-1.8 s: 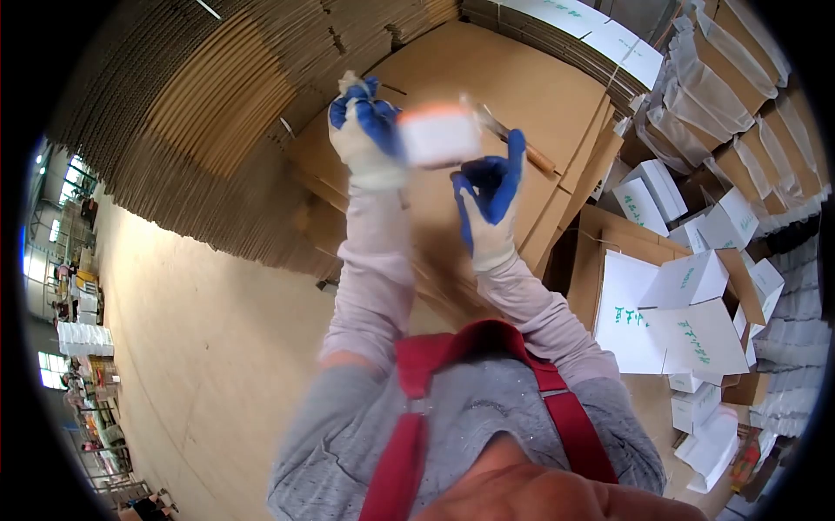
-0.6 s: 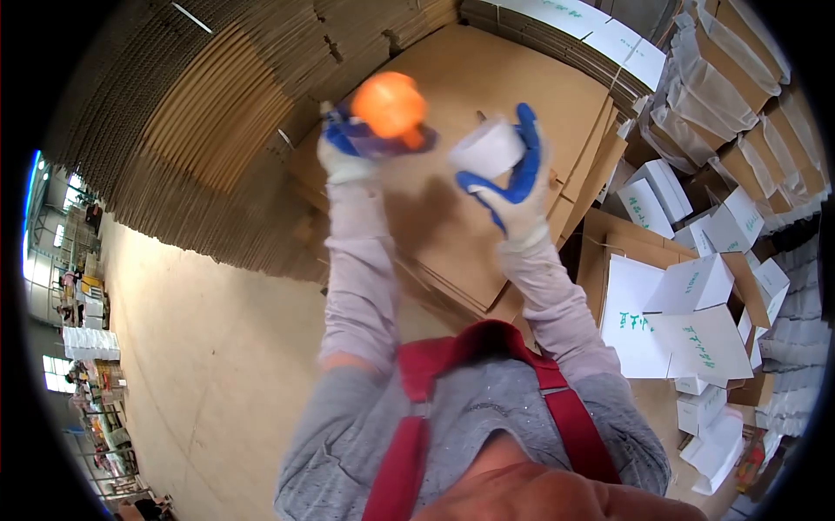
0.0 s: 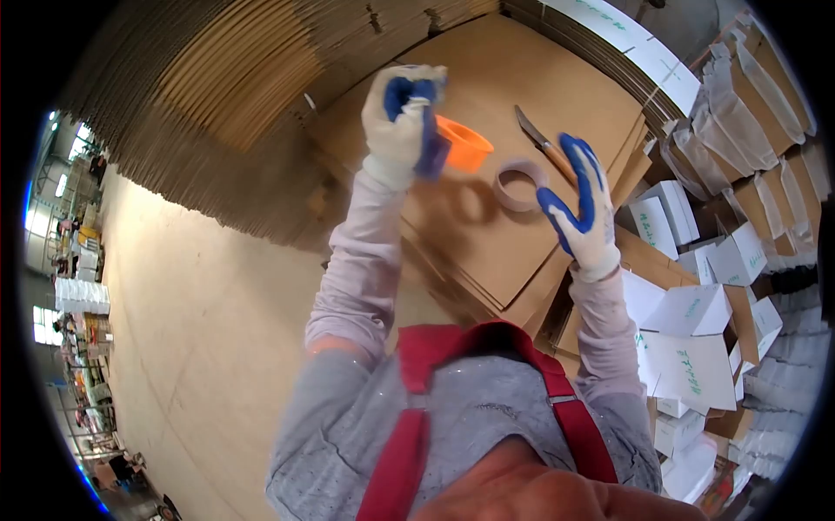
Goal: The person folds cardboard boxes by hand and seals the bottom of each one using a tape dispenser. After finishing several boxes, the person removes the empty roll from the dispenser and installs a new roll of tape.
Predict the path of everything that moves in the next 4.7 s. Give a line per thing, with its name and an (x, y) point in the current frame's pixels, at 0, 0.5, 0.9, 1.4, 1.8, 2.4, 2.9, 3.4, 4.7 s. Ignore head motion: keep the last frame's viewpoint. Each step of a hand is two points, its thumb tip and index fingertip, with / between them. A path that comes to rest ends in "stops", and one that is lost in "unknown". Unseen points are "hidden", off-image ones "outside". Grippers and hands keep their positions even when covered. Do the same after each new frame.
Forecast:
orange and blue tape dispenser: (450, 143) (485, 136) (485, 100) (500, 122) stops
empty tape roll core: (521, 186) (521, 186) (521, 186) (539, 192) (530, 243) (526, 301) (572, 398) (647, 416) outside
crumpled clear tape scrap: (417, 104) (302, 98) (446, 150) (510, 166) (522, 187) (525, 234) hidden hidden hidden
left hand: (422, 86)/(424, 77) (296, 83)/(323, 89) (434, 152)/(446, 145) (494, 183)/(505, 159) (510, 219)/(522, 173) (440, 175)/(443, 151) (542, 399)/(580, 368) (616, 417)/(627, 368) (656, 503)/(665, 489)
right hand: (533, 199)/(558, 148) (548, 148)/(538, 129) (497, 125)/(502, 103) (541, 208)/(543, 195) (513, 241)/(518, 214) (523, 306)/(529, 285) (556, 406)/(560, 383) (634, 404)/(653, 377) (653, 502)/(683, 492)

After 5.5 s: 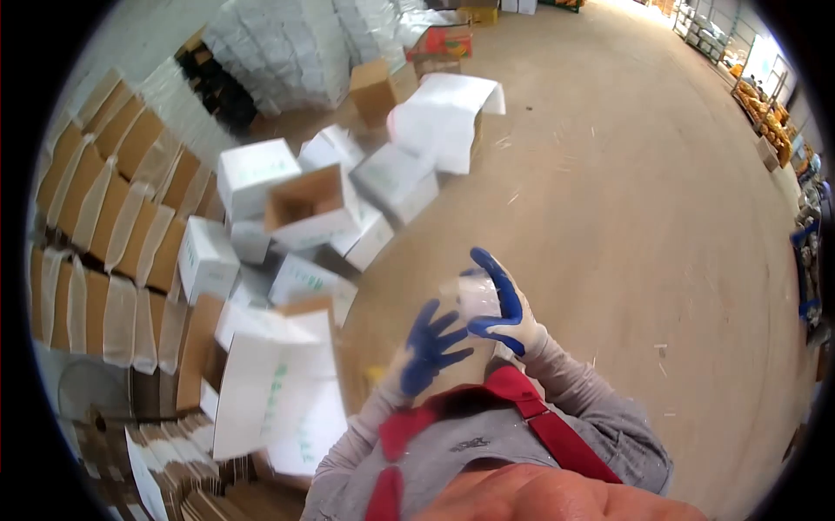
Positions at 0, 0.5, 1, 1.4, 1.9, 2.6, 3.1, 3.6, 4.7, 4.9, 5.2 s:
empty tape roll core: (478, 297) (502, 130) (535, 49) (507, 16) outside outside outside outside hidden hidden hidden
left hand: (416, 340)/(436, 302) (516, 152)/(491, 122) (538, 56)/(528, 42) (518, 20)/(500, 13) outside outside outside outside outside outside outside
right hand: (471, 330)/(476, 257) (502, 140)/(505, 110) (563, 55)/(565, 57) (531, 13)/(526, 11) outside/(532, 0) outside outside outside outside outside outside

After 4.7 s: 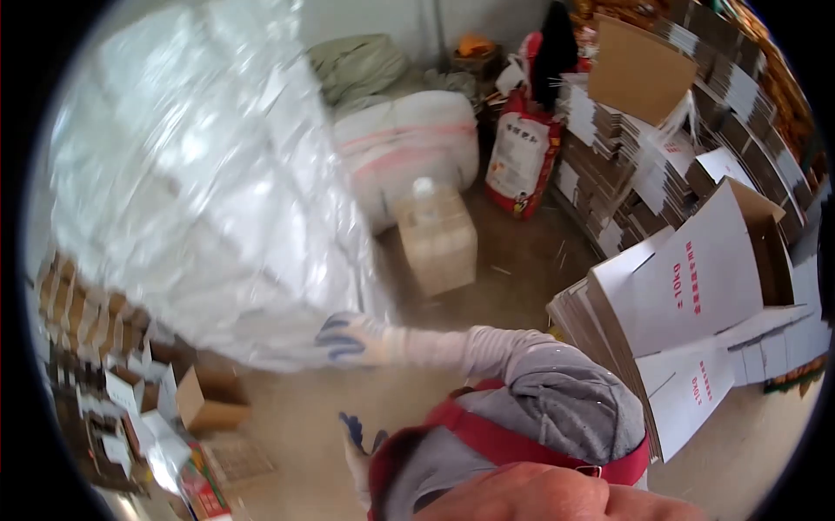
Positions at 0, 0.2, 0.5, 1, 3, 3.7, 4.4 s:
left hand: (376, 432)/(342, 417) (337, 498)/(313, 489) outside outside outside (131, 462)/(132, 462) (145, 445)/(145, 444)
right hand: (340, 356)/(325, 337) (290, 463)/(272, 450) (276, 514)/(269, 512) outside (136, 493)/(137, 490) (121, 450)/(119, 445) (125, 450)/(125, 445)

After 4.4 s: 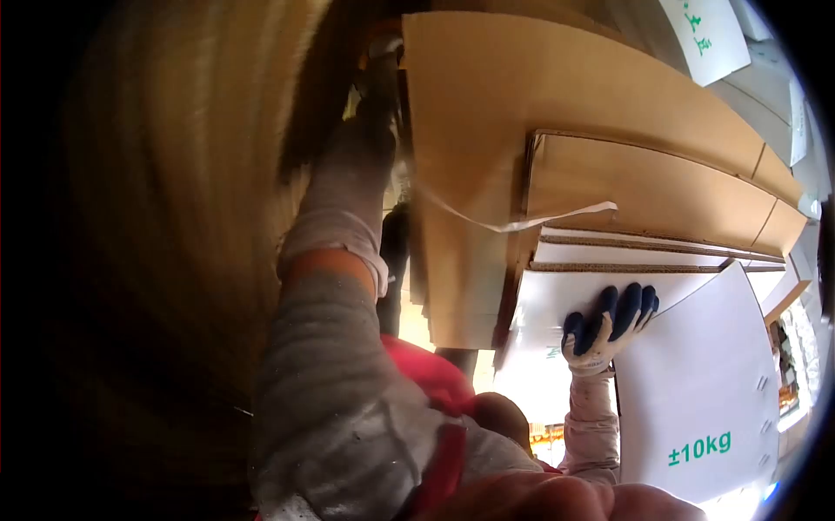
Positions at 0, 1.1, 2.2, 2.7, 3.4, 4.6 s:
yellow tape roll: hidden outside (342, 483) outside outside outside
yellow tape roll: hidden (486, 435) (327, 242) (327, 242) hidden hidden
left hand: (397, 64)/(382, 52) outside (349, 497)/(336, 475) outside outside outside
right hand: (576, 318)/(606, 292) outside (365, 388)/(351, 374) outside unknown

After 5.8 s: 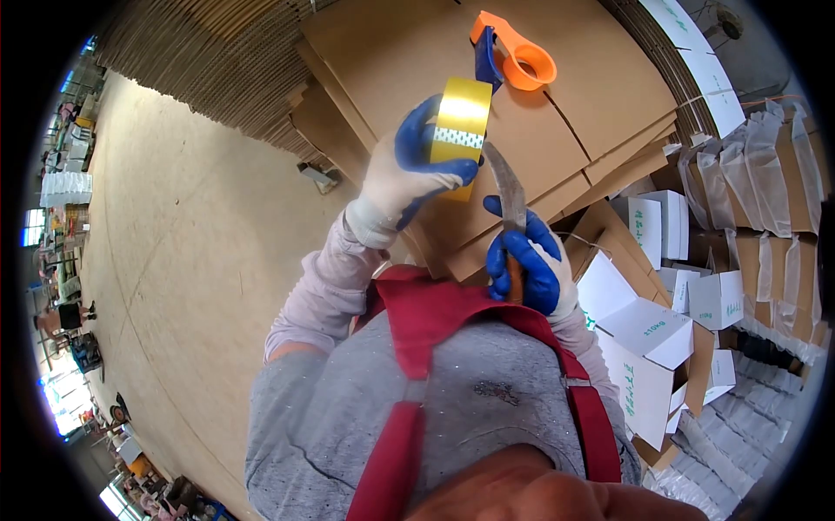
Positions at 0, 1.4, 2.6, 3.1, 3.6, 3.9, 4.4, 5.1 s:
orange and blue tape dispenser: (511, 55) (511, 55) (478, 204) (415, 282) (334, 401) (305, 439) (232, 382) (146, 264)
yellow tape roll: (459, 138) (432, 150) (425, 264) (396, 326) (342, 440) (311, 464) (219, 395) (135, 265)
wooden-handled knife: (513, 221) (604, 94) (569, 84) (569, 84) (569, 84) hidden hidden hidden
left hand: (467, 174)/(445, 103) (417, 163)/(425, 101) (360, 223)/(397, 208) (328, 306)/(365, 267) (299, 458)/(293, 413) (287, 496)/(266, 452) (215, 413)/(210, 404) (138, 284)/(139, 276)
right hand: (517, 234)/(494, 205) (601, 86)/(593, 76) (518, 250)/(505, 240) (467, 293)/(430, 264) (335, 413)/(318, 391) (306, 459)/(292, 436) (228, 391)/(211, 373) (143, 251)/(132, 258)

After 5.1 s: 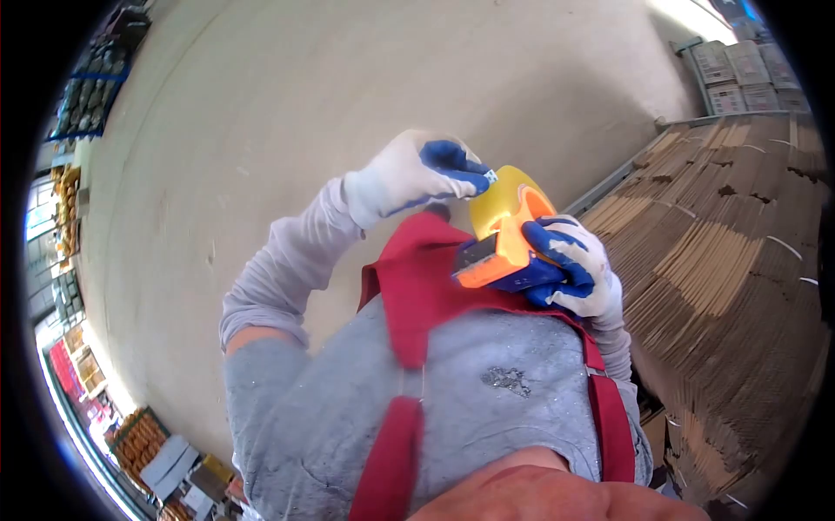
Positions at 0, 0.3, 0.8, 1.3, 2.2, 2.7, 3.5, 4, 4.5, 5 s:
orange and blue tape dispenser: (509, 250) (543, 143) (588, 125) (554, 118) outside outside outside outside outside outside
yellow tape roll: (509, 206) (523, 179) (535, 156) (541, 143) (515, 4) (536, 8) outside outside outside hidden
left hand: (463, 190)/(474, 171) (456, 24)/(459, 16) outside (660, 43)/(658, 33) (502, 3)/(494, 0) (508, 14)/outside (552, 44)/outside outside outside unknown
right hand: (542, 297)/(533, 238) (568, 186)/(566, 131) (590, 138)/(594, 108) (554, 113)/(551, 107) (563, 14)/outside (583, 19)/outside (589, 13)/outside (580, 20)/outside (527, 18)/(518, 17) (515, 17)/(494, 8)

